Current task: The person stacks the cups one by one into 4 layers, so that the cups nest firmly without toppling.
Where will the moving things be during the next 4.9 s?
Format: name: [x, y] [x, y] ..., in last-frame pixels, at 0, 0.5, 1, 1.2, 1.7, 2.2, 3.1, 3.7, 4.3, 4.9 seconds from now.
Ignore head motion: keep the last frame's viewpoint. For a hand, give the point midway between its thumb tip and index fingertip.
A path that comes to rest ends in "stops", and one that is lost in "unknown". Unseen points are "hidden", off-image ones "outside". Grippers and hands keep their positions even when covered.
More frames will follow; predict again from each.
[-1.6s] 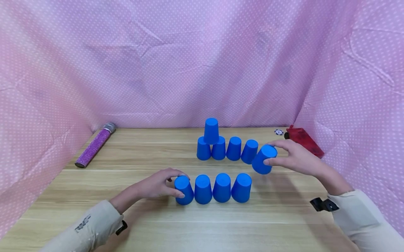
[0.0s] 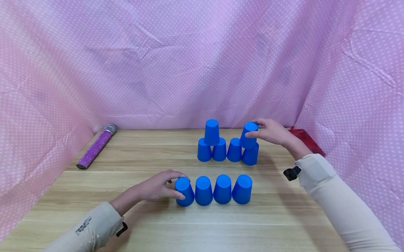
right hand: [248, 129] [245, 129] [245, 129] [245, 129] [245, 129] [245, 129] [246, 129] [262, 133] [253, 178] [241, 183]

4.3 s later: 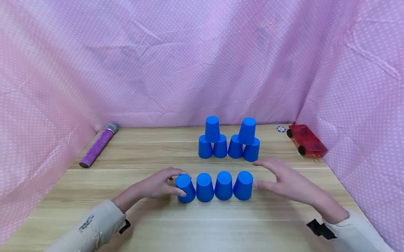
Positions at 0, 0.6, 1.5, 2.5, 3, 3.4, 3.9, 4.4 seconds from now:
blue plastic cup: [186, 189] [186, 189] [186, 189] [182, 169] [187, 151] [195, 134] [212, 121] [226, 117]
left hand: [186, 187] [186, 187] [186, 187] [182, 164] [187, 144] [196, 126] [211, 112] [226, 111]
right hand: [253, 174] [241, 180] stops

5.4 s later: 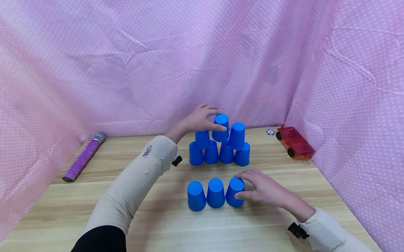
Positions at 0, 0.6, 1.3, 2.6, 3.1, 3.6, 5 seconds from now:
left hand: [222, 119] [222, 124] [223, 127] [219, 124] [196, 124] [186, 185] [197, 192]

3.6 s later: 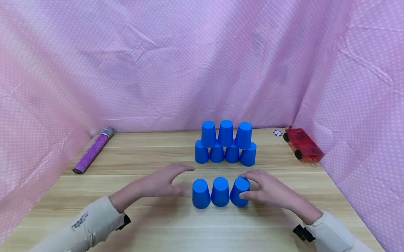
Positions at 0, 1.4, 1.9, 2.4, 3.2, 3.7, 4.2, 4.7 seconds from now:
blue plastic cup: [240, 192] [240, 192] [240, 192] [240, 192] [242, 188] [245, 158] [246, 123] [239, 112]
left hand: [191, 182] [202, 190] unknown
right hand: [239, 187] [239, 187] [238, 187] [238, 187] [240, 182] [243, 153] [245, 116] [238, 103]

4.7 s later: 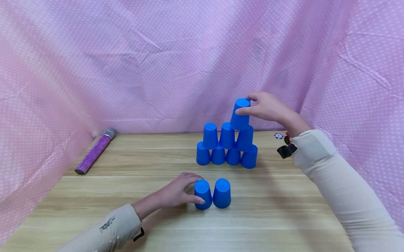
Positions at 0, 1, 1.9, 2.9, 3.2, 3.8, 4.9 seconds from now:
right hand: [239, 106] [237, 109] [237, 110] [236, 110] [239, 107] [261, 105] [221, 181]

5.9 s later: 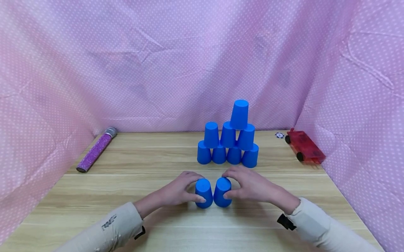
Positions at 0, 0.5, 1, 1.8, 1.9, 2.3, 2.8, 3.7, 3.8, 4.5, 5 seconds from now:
blue plastic cup: [203, 193] [203, 193] [203, 193] [201, 187] [200, 182] [196, 154] [200, 122] [220, 113] [220, 113] stops
left hand: [204, 191] [204, 191] [204, 190] [201, 183] [200, 177] [198, 151] [202, 119] [222, 105] [223, 107] stops

